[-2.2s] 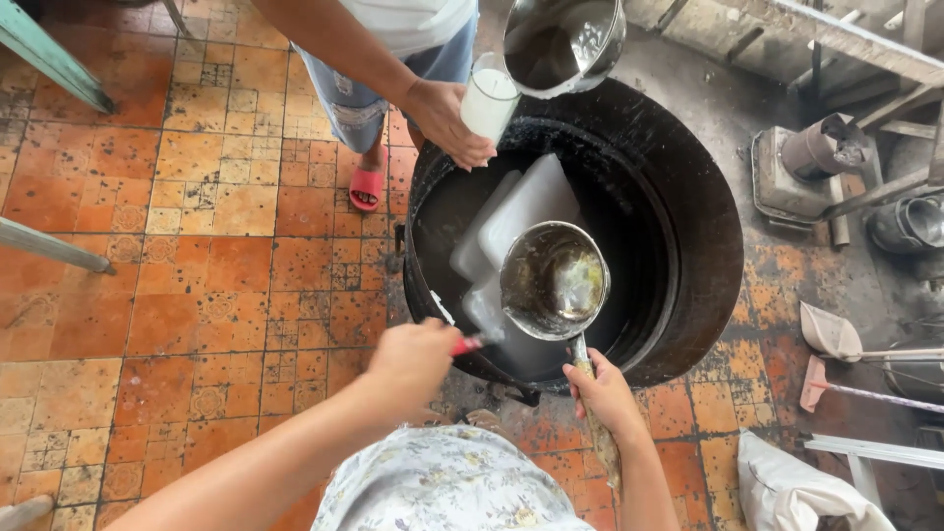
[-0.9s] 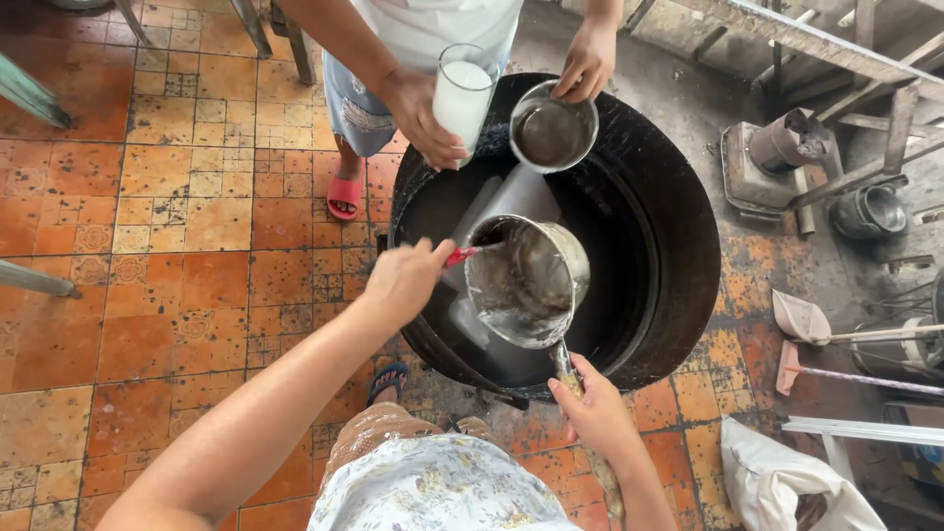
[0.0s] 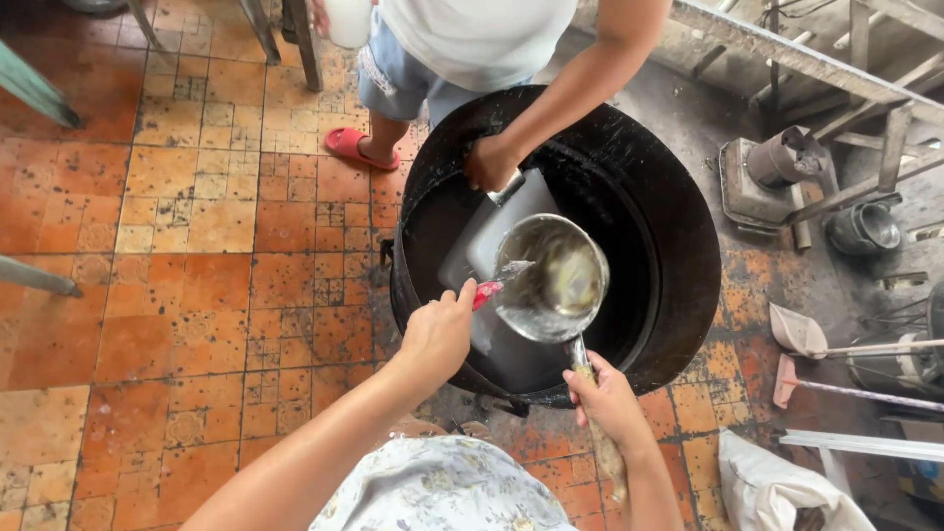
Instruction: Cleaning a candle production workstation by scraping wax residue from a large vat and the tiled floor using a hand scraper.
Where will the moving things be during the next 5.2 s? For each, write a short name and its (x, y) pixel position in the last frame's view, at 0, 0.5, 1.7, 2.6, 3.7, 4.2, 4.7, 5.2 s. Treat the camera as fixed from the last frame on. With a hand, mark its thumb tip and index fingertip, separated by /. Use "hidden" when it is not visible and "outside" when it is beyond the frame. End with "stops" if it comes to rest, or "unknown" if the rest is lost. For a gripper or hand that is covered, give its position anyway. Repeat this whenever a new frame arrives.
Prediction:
metal saucepan with long handle: (552, 280) (525, 302) (538, 290) (550, 283) (543, 282) (534, 264) (564, 257) (560, 255)
red-handled scraper: (493, 285) (546, 298) (542, 272) (514, 287) (521, 262) (511, 283) (499, 289) (538, 308)
left hand: (447, 329)/(469, 282) (531, 320)/(524, 321) (512, 275)/(525, 277) (495, 311)/(506, 302) (513, 261)/(514, 252) (489, 302)/(508, 284) (495, 313)/(479, 281) (525, 324)/(510, 320)
right hand: (564, 374)/(566, 355) (551, 395)/(536, 378) (555, 388)/(566, 351) (571, 385)/(567, 354) (561, 384)/(568, 348) (567, 376)/(571, 329) (588, 365)/(599, 324) (581, 364)/(601, 329)

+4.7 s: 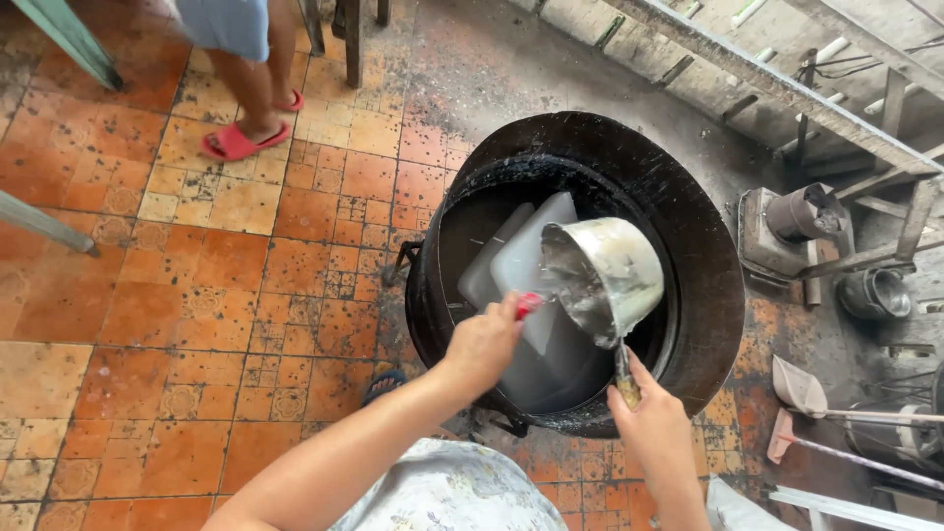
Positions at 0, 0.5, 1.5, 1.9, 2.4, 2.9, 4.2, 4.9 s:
metal saucepan with long handle: (603, 282) (602, 279) (610, 283) (620, 289) (605, 340) (597, 359) (565, 348) (583, 352)
red-handled scraper: (531, 302) (565, 327) (549, 255) (532, 236) (535, 280) (537, 293) (516, 288) (549, 310)
left hand: (523, 326)/(512, 292) (550, 341)/(534, 334) (551, 276)/(546, 288) (527, 260)/(527, 276) (531, 290)/(514, 302) (528, 307)/(509, 314) (502, 305)/(486, 304) (530, 328)/(512, 332)
right hand: (614, 392)/(628, 352) (611, 390)/(632, 358) (609, 384)/(626, 354) (606, 385)/(626, 364) (632, 404)/(648, 394) (644, 417)/(650, 412) (622, 413)/(626, 395) (621, 403)/(626, 404)

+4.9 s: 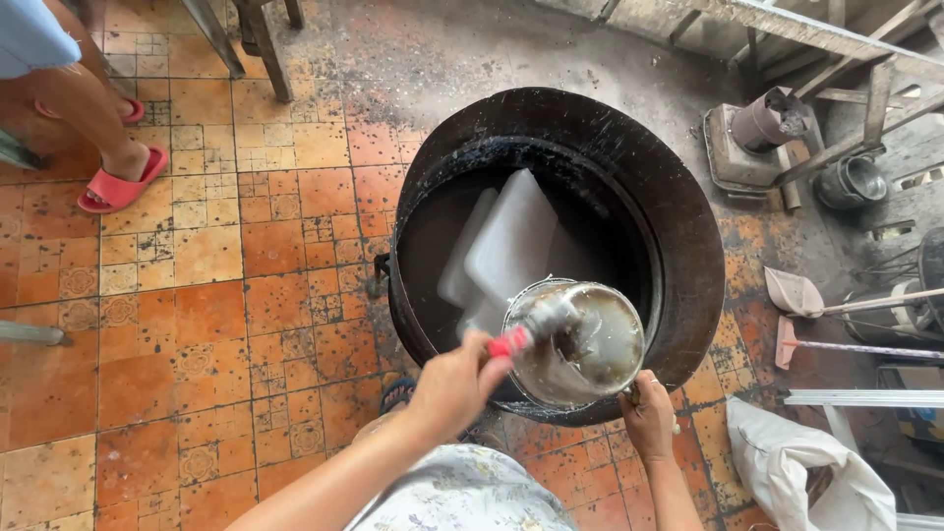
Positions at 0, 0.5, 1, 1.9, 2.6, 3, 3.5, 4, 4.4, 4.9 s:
metal saucepan with long handle: (575, 345) (586, 349) (612, 320) (596, 297) (643, 328) (651, 336) (776, 418) outside outside (931, 463)
red-handled scraper: (524, 333) (491, 299) (511, 295) (444, 348) (396, 374) (453, 352) (536, 220) (774, 416) (911, 496) outside
left hand: (508, 359)/(492, 364) (481, 323)/(464, 330) (500, 334)/(498, 311) (431, 367)/(425, 388) (357, 412)/(391, 391) (411, 378)/(426, 372) (514, 242)/(522, 239) (766, 447)/(756, 416) (907, 515)/(885, 487) outside
right hand: (624, 388)/(628, 387) (626, 395)/(631, 369) (601, 397)/(610, 405) (568, 386)/(575, 391) (604, 415)/(609, 417) (605, 420)/(612, 422) (675, 470)/(680, 476) outside outside (902, 482)/(897, 487)

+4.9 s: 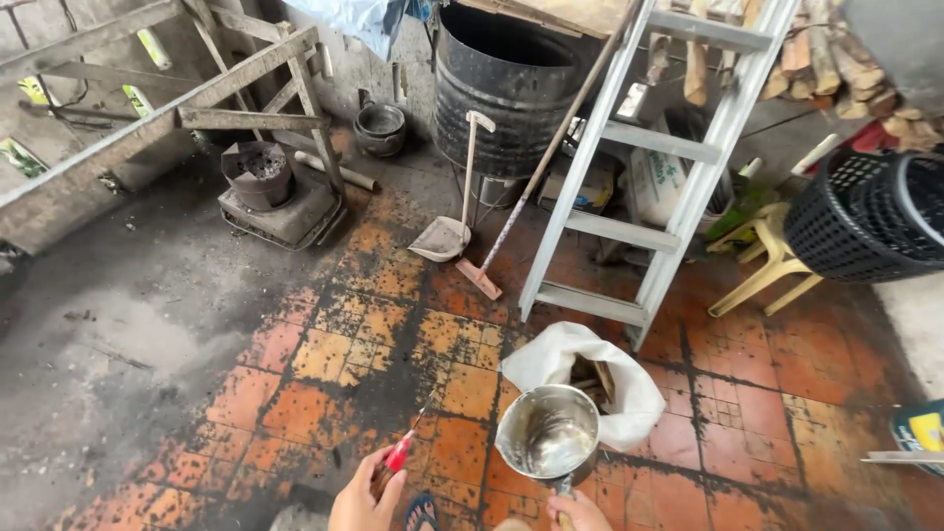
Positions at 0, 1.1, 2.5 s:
metal saucepan with long handle: (549, 435) (424, 33) outside
red-handled scraper: (407, 438) (347, 123) outside
left hand: (407, 472)/(398, 456) (345, 130)/(343, 130) outside
right hand: (551, 500)/(556, 503) (434, 75)/(437, 66) outside/(481, 10)

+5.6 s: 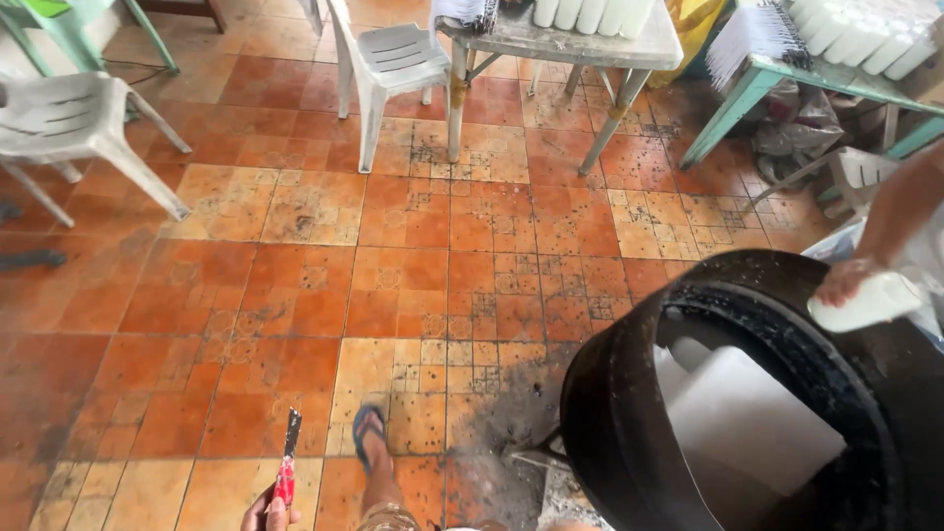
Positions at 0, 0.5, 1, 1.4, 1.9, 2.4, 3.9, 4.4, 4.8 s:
red-handled scraper: hidden (335, 150) (471, 26) outside (554, 18) (561, 18) (573, 19) outside outside

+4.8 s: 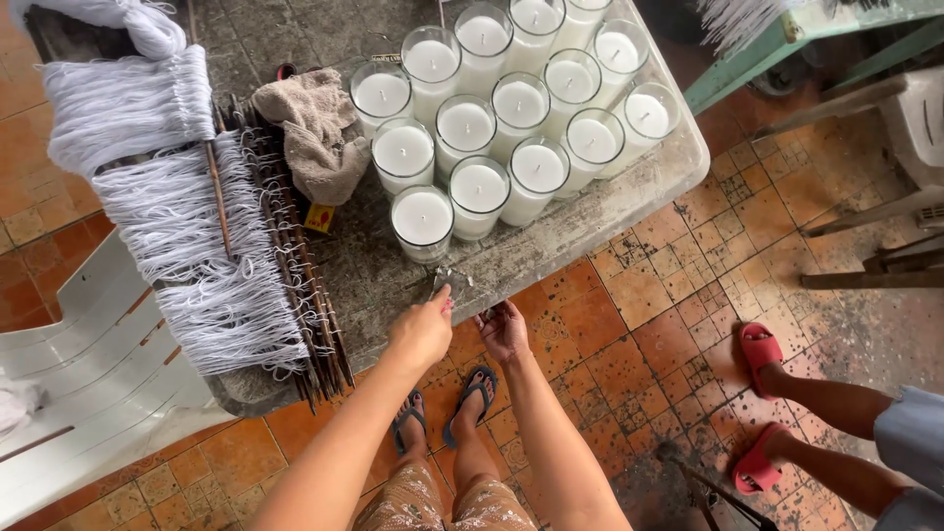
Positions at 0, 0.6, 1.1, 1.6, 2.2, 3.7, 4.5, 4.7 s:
red-handled scraper: (440, 285) (447, 272) (483, 318) (471, 276) (484, 333) (464, 287) (475, 312) (451, 288)
left hand: (449, 317)/(452, 295) (452, 299)/(458, 279) (473, 336)/(476, 309) (477, 301)/(465, 279) (478, 359)/(469, 333) (467, 321)/(465, 288) (474, 338)/(466, 312) (454, 320)/(443, 292)
right hand: (502, 303)/(497, 305) (500, 302)/(496, 305) (504, 317)/(494, 321) (484, 313)/(482, 320) (481, 309)/(471, 315) (486, 309)/(484, 316) (489, 305)/(498, 318) (488, 307)/(475, 310)

